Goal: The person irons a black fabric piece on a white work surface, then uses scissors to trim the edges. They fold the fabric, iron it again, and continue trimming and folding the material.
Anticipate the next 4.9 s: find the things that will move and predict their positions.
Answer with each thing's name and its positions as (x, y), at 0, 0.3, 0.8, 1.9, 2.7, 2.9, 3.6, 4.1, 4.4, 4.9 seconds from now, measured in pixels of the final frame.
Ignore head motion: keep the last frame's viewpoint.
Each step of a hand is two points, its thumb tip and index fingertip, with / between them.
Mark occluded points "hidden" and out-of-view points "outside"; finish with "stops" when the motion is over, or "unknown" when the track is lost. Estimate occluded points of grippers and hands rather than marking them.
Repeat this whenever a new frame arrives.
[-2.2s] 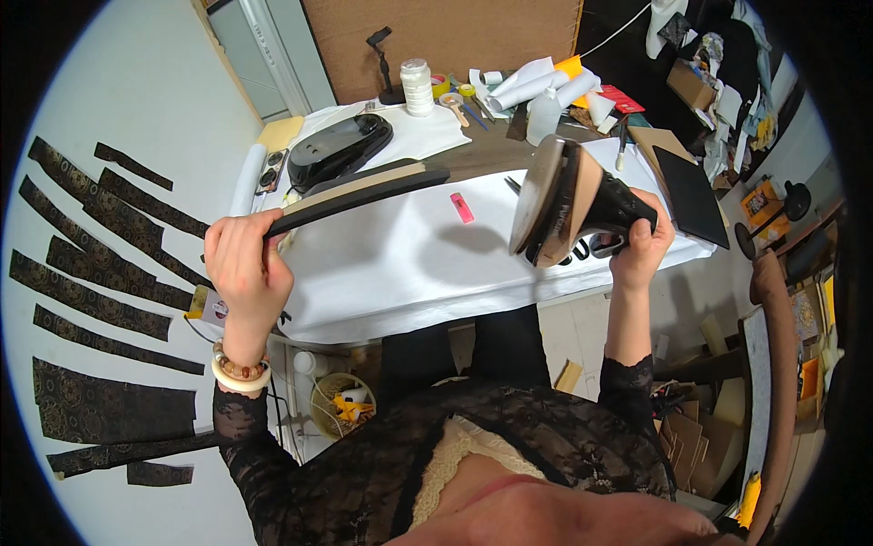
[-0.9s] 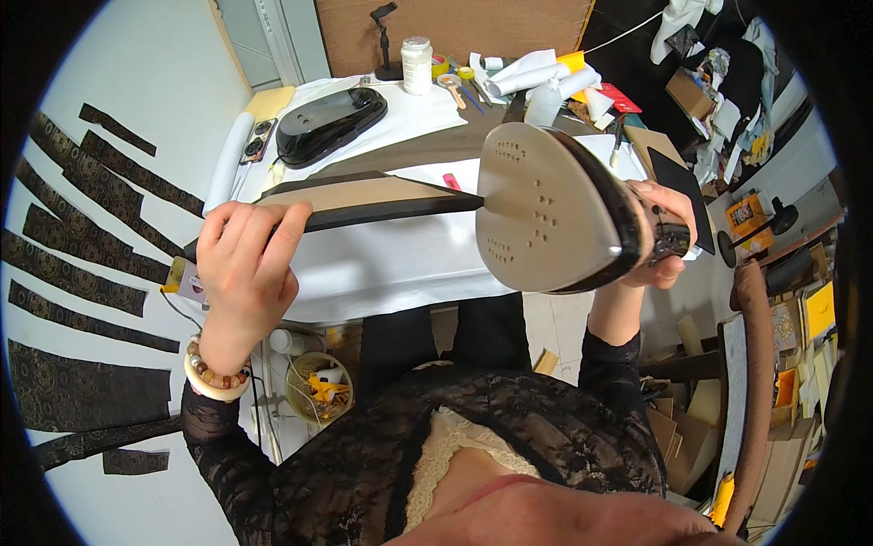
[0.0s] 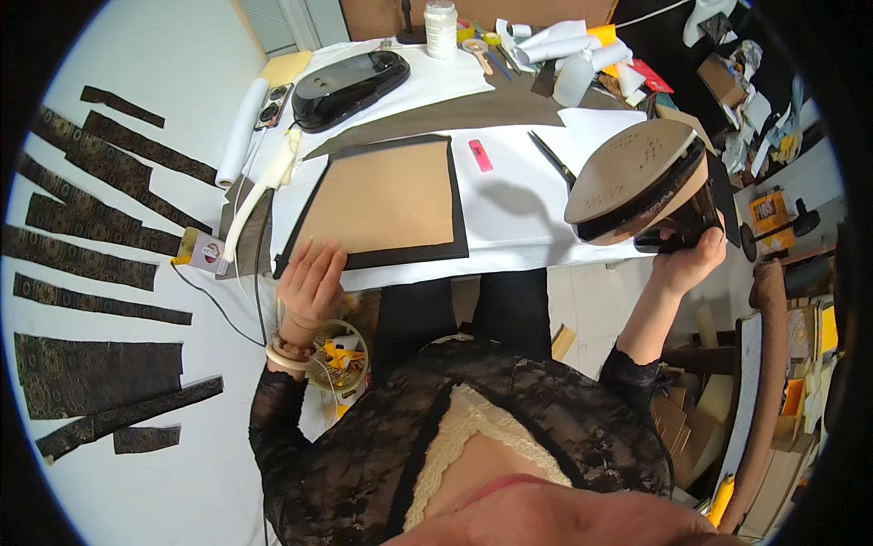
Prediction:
black and copper clothes iron: (644, 187) (623, 170) (527, 82) (351, 60) stops
board covered in black fabric: (381, 201) (385, 223) (382, 232) (401, 196) (523, 314) (538, 315) (478, 310) (483, 313) (492, 311) (483, 303)
left hand: (331, 263)/(343, 252) (348, 300)/(358, 290) (332, 298)/(331, 304) (367, 154)/(358, 160) (517, 322)/(505, 316) (534, 330)/(531, 306) (542, 331)/(536, 316) (537, 343)/(559, 317) (540, 346)/(565, 318) (544, 332)/(558, 307)
right hand: (718, 231)/(696, 197) (687, 199)/(673, 183) (570, 81)/(575, 76) (413, 126)/(405, 96) (557, 324)/(576, 299) (561, 334)/(585, 309) (581, 330)/(585, 326) (580, 344)/(579, 341) (573, 346)/(578, 342) (567, 348)/(592, 308)

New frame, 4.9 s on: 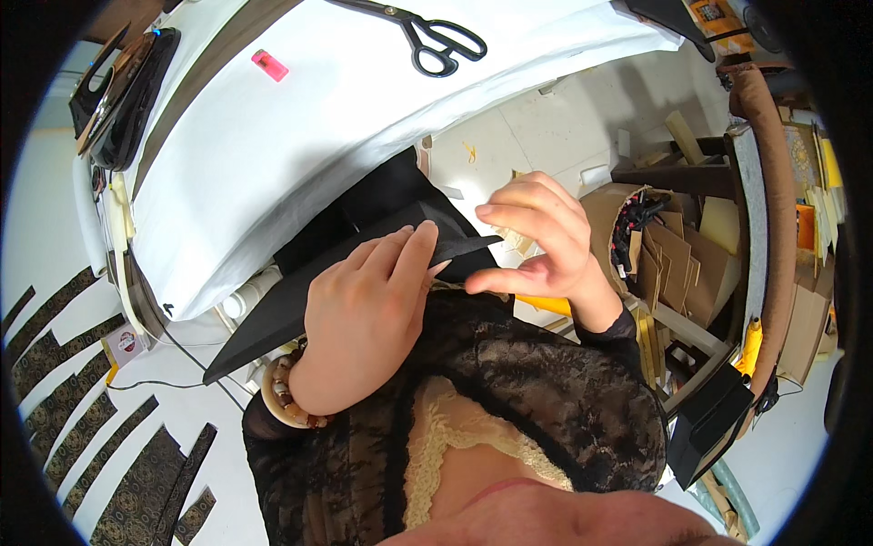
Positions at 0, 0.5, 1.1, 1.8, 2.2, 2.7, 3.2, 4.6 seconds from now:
board covered in black fabric: (308, 284) (445, 260) (408, 203) (415, 199) (411, 193) (411, 191) (414, 186) (417, 185)
left hand: (427, 267)/(428, 225) (423, 282)/(454, 226) (411, 277)/(463, 224) (407, 268)/(461, 226) (408, 260)/(453, 214) (407, 261)/(454, 211) (407, 263)/(453, 210) (401, 268)/(455, 214)
right hand: (468, 282)/(483, 210) (493, 259)/(494, 247) (496, 227)/(497, 228) (477, 238)/(487, 210) (472, 241)/(481, 218) (481, 233)/(488, 215) (442, 259)/(472, 208) (451, 261)/(477, 221)

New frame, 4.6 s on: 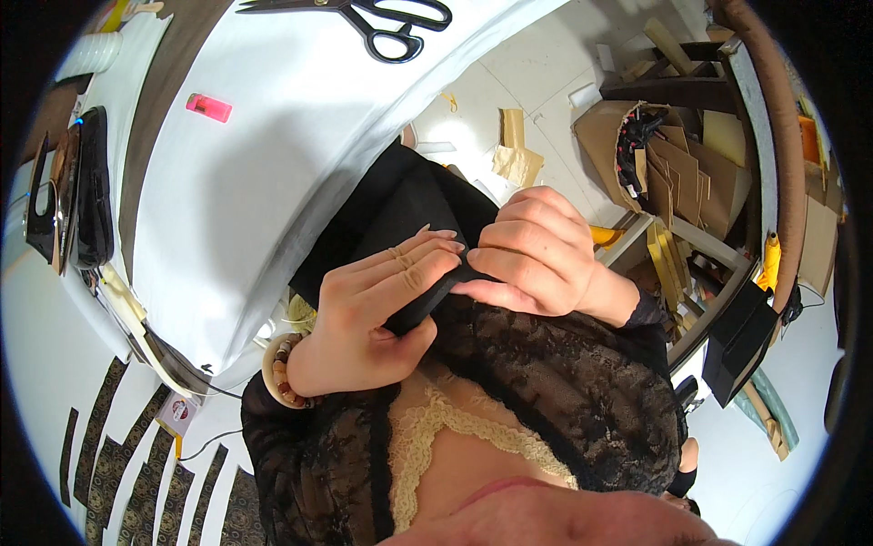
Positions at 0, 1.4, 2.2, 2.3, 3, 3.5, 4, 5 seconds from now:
board covered in black fabric: (406, 221) (379, 262) (375, 269) (374, 271) (379, 273) (380, 272) (381, 272) (336, 354)
black tailor's scissors: (357, 7) outside (621, 255) (621, 248) (636, 221) (641, 192) (641, 177) (302, 26)
left hand: (415, 309)/(456, 249) (392, 278)/(405, 216) (382, 282)/(401, 211) (383, 283)/(402, 213) (386, 284)/(406, 218) (387, 282)/(407, 219) (386, 285)/(407, 221) (386, 199)/(374, 217)
right hand: (462, 291)/(481, 250) (429, 25)/(426, 1) (712, 320)/(692, 242) (716, 317)/(693, 240) (751, 295)/(723, 203) (761, 274)/(728, 168) (755, 253)/(723, 157) (394, 28)/(373, 9)

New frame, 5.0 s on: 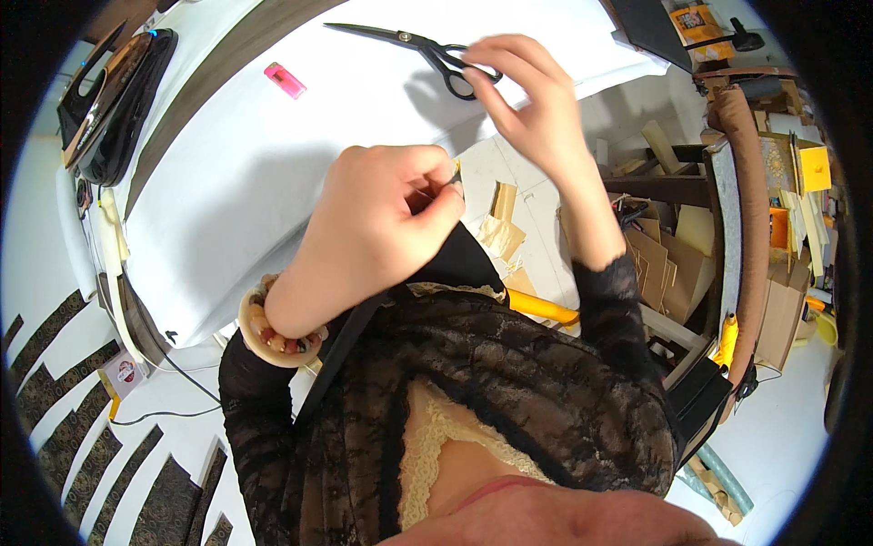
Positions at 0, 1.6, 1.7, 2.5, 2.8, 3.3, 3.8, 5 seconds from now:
board covered in black fabric: (357, 322) (373, 298) (374, 297) (370, 304) (369, 304) (377, 298) (372, 301) (386, 263)
black tailor's scissors: (424, 46) (579, 272) (578, 276) (567, 275) (569, 274) (499, 68) (454, 49) (454, 49)
left hand: (446, 195)/(433, 206) (436, 188)/(436, 203) (437, 188)/(437, 204) (439, 191)/(440, 204) (438, 191)/(439, 204) (431, 195)/(426, 214) (427, 196)/(415, 221) (432, 241)/(431, 217)
right hand: (482, 78)/(476, 58) (621, 337)/(603, 293) (619, 339)/(601, 295) (605, 340)/(595, 296) (604, 339)/(595, 294) (529, 121)/(536, 96) (464, 236)/(461, 216) (447, 253)/(442, 185)

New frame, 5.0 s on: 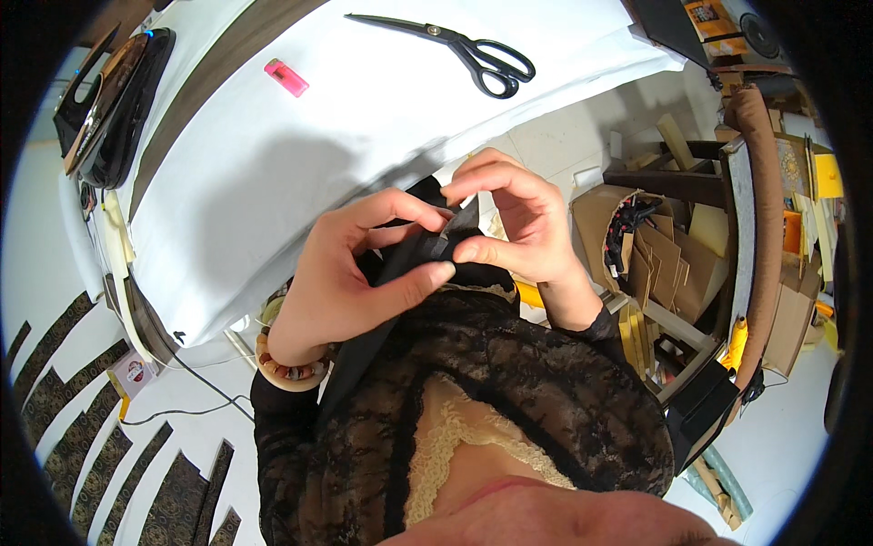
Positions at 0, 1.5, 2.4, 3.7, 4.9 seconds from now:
board covered in black fabric: (393, 276) (406, 273) (442, 344) (346, 399) (279, 387)
left hand: (441, 254)/(440, 227) (441, 278)/(458, 255) (461, 369)/(516, 288) (315, 384)/(232, 367) (398, 337)/(359, 348)
right hand: (456, 264)/(452, 192) (426, 246)/(424, 172) (450, 268)/(450, 250) (428, 282)/(413, 310) (404, 360)/(407, 330)

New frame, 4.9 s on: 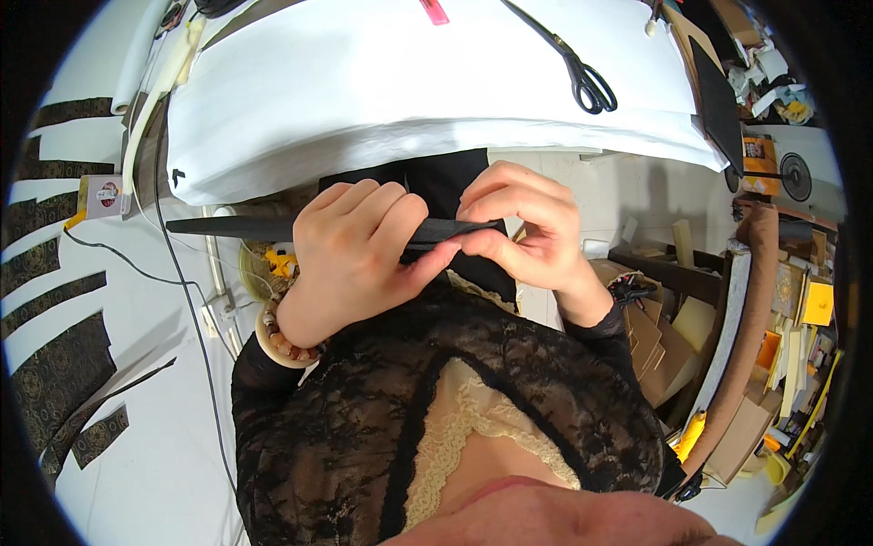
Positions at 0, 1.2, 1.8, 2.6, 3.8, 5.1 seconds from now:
board covered in black fabric: (289, 229) (269, 226) (263, 224) (263, 223) (329, 258) (308, 32)
black tailor's scissors: (573, 60) (573, 60) (573, 60) (573, 60) (554, 44) (632, 43)
left hand: (445, 239)/(410, 222) (428, 252)/(387, 233) (420, 244)/(384, 232) (420, 254)/(383, 241) (351, 164)/(307, 196) (480, 73)/outside
right hand: (457, 249)/(472, 221) (441, 245)/(462, 221) (444, 274)/(412, 188) (442, 252)/(454, 230) (568, 72)/(566, 54) (544, 70)/(440, 48)

